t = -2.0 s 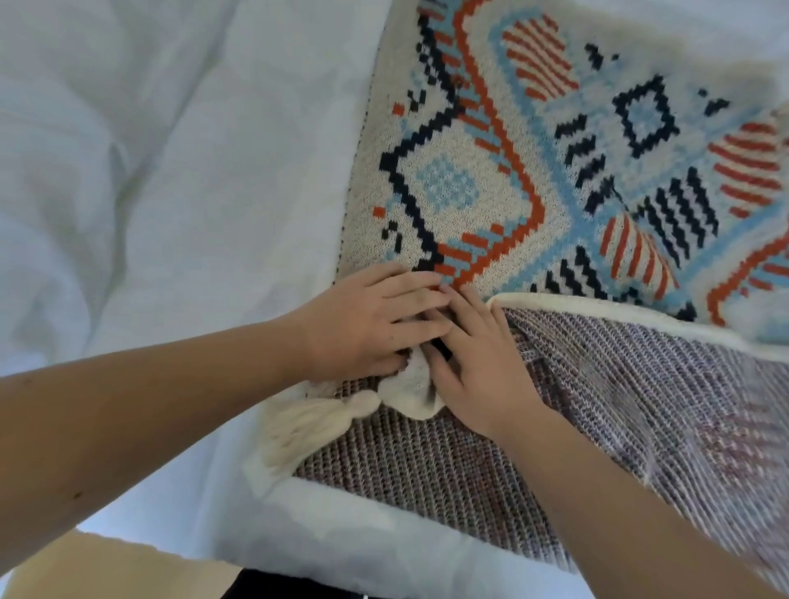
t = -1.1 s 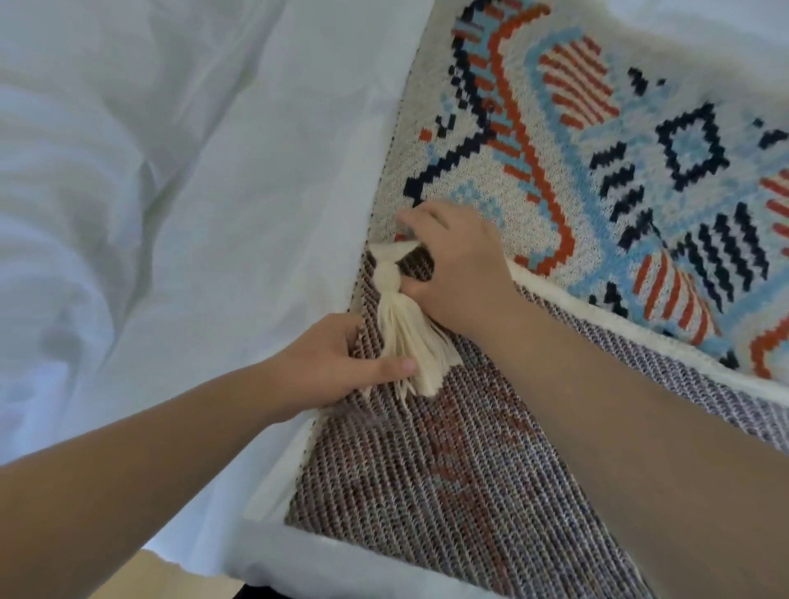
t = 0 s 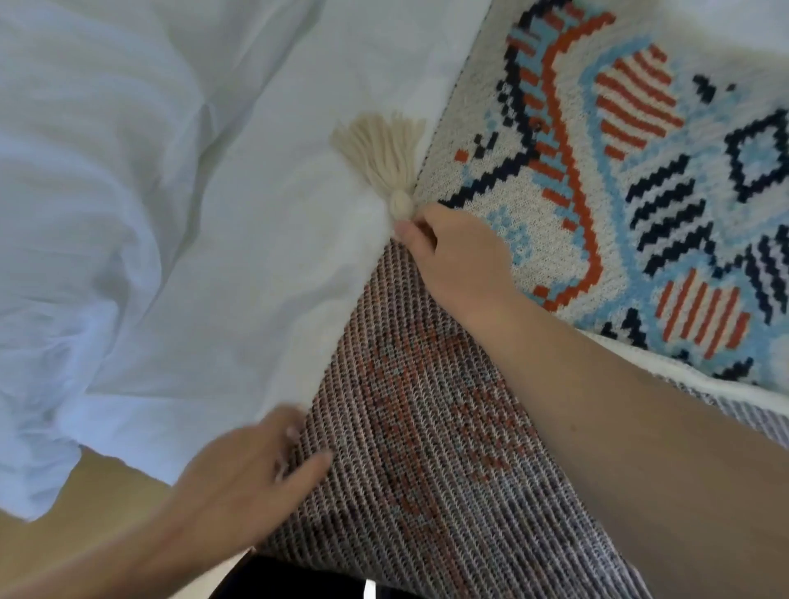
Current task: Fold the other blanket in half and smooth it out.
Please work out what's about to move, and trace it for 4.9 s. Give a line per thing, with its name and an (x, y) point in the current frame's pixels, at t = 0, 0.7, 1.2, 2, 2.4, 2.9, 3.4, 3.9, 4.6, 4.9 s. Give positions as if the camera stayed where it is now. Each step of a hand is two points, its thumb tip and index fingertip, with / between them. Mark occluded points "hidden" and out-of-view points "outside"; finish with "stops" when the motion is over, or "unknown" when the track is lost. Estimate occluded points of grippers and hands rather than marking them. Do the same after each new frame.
patterned knit blanket with tassels: (604, 315) (640, 347) (599, 235) (525, 189) (536, 181) (536, 195) (629, 281) (613, 303) (549, 320) (503, 354)
left hand: (341, 454)/(319, 430) (429, 236)/(417, 236) (536, 28)/(508, 50) outside outside outside (472, 295)/(469, 237) (399, 352)/(365, 292) (295, 398)/(286, 393) (176, 451)/(163, 439)
right hand: (401, 218)/(412, 241) (483, 261)/(494, 278) (596, 66)/(606, 93) (580, 1)/(588, 21) outside (551, 15)/outside (481, 256)/(514, 210) (425, 353)/(462, 302) (313, 423)/(350, 367) (274, 490)/(291, 413)

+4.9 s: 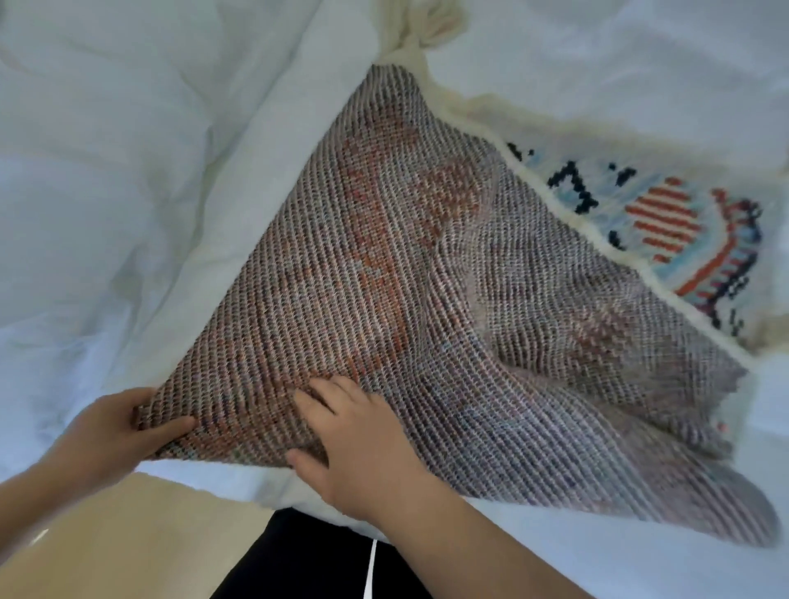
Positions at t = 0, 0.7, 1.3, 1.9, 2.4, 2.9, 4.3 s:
patterned knit blanket with tassels: (475, 315) (562, 288) (667, 353) (662, 329) (631, 327) (610, 300) (646, 284)
left hand: (195, 430)/(181, 422) (655, 328)/(645, 283) (773, 265)/(757, 267) outside outside/(760, 132) (716, 166)/(672, 161) (746, 317)/(738, 275)
right hand: (292, 442)/(299, 381) (737, 379)/(754, 360) (784, 305)/(788, 291) outside outside outside (757, 332)/(770, 312)

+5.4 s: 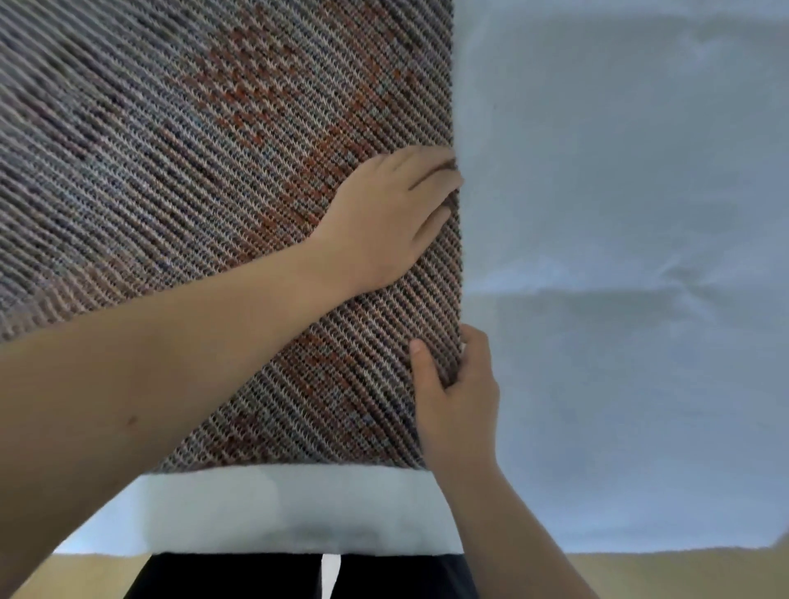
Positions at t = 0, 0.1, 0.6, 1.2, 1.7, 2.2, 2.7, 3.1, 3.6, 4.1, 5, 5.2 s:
patterned knit blanket with tassels: (222, 210) (214, 221) (162, 260) (150, 293) (62, 290) (99, 252) (116, 247) (153, 243) (228, 231) (221, 254) (277, 251) (271, 273)
left hand: (438, 206)/(445, 180) (410, 288)/(415, 239) (392, 361)/(396, 280) (162, 317)/(146, 226) outside outside (10, 94)/outside (122, 63)/(131, 3) (256, 25)/(258, 22) (279, 20)/outside (464, 78)/(484, 0) (449, 98)/(456, 25)
right hand: (416, 343)/(439, 328) (437, 352)/(452, 348) (447, 424)/(479, 400) (167, 348)/(198, 271) outside/(15, 122) outside/(7, 19) (19, 85)/(41, 2) (132, 74)/outside (351, 53)/(359, 23) (444, 25)/(478, 5) outside (461, 87)/(525, 75)

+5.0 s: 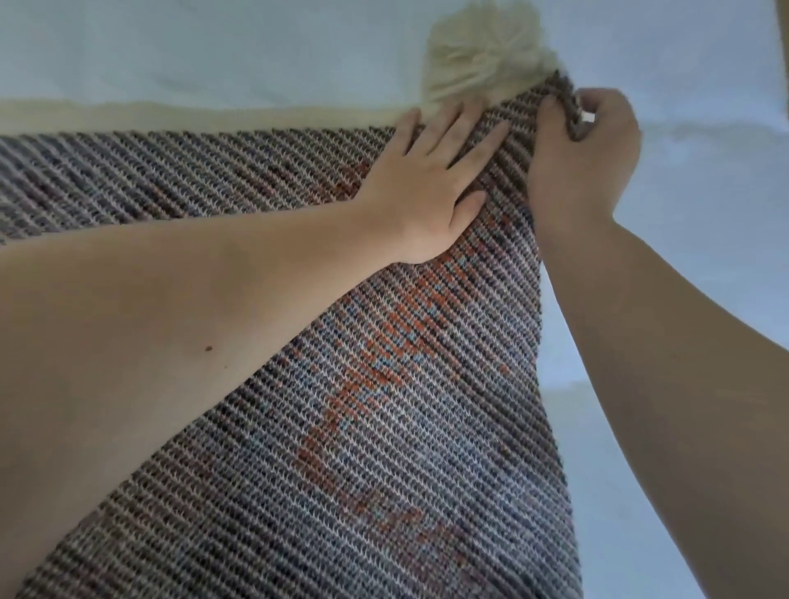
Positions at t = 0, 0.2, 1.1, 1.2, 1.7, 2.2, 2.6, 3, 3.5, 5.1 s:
patterned knit blanket with tassels: (290, 364) (286, 392) (312, 431) (314, 438) (195, 438) (140, 446) outside outside (10, 476) outside
left hand: (482, 187)/(494, 118) (472, 208)/(472, 140) (539, 568)/(553, 476) (540, 587)/(556, 497) outside/(329, 533) outside outside outside outside outside
right hand: (561, 94)/(562, 104) (486, 200)/(541, 184) (555, 544)/(554, 578) (562, 566)/outside outside outside outside outside outside outside

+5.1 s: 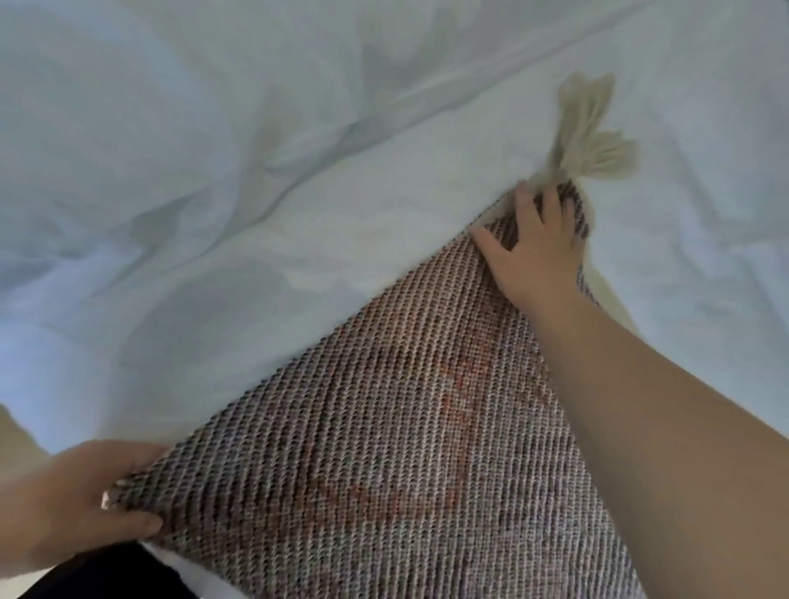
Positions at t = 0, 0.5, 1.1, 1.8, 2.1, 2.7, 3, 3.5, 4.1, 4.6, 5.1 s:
patterned knit blanket with tassels: (456, 445) (436, 440) (446, 449) (528, 540) (594, 591) outside outside outside outside outside outside
left hand: (127, 546)/(149, 480) (276, 412)/(276, 411) (329, 399)/(329, 353) (485, 467)/(492, 422) outside/(593, 490) outside outside outside outside outside outside
right hand: (473, 223)/(525, 179) (457, 211)/(536, 184) (366, 272)/(404, 229) (521, 370)/(508, 350) (600, 471)/(586, 458) (687, 543)/(687, 509) (703, 552)/(711, 522) outside/(736, 585) outside outside outside

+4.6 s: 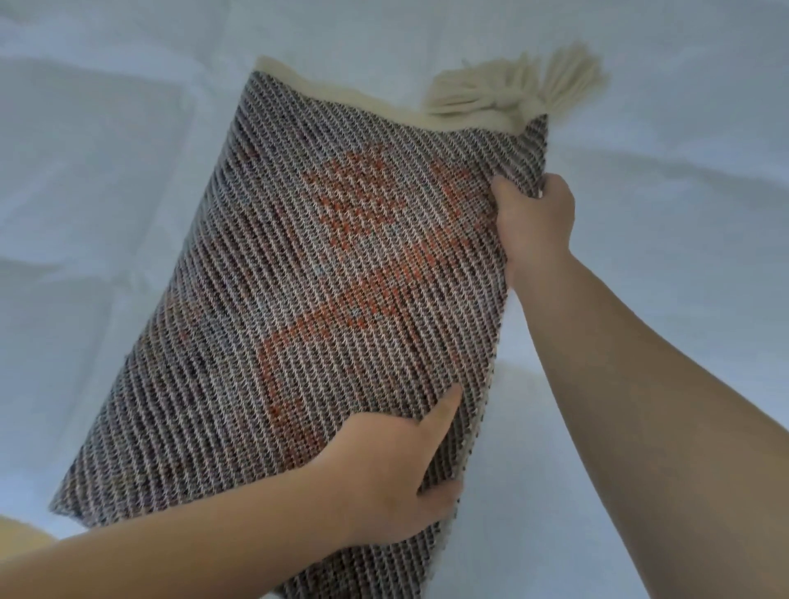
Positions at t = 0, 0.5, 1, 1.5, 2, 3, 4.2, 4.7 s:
patterned knit blanket with tassels: (327, 309) (340, 333) (326, 338) (282, 314) (263, 324) (211, 354) (267, 322) (292, 313)
left hand: (468, 478)/(471, 372) (376, 555)/(400, 465) (223, 520)/(226, 420) (164, 493)/(165, 419) (183, 457)/(171, 387) (69, 410)/(86, 455) (164, 469)/(155, 400) (225, 511)/(249, 407)
right hand: (496, 176)/(507, 178) (486, 174)/(499, 172) (422, 235)/(506, 171) (193, 225)/(216, 165) (208, 193)/(225, 137) (172, 108)/(203, 90) (206, 268)/(215, 205) (237, 473)/(270, 399)

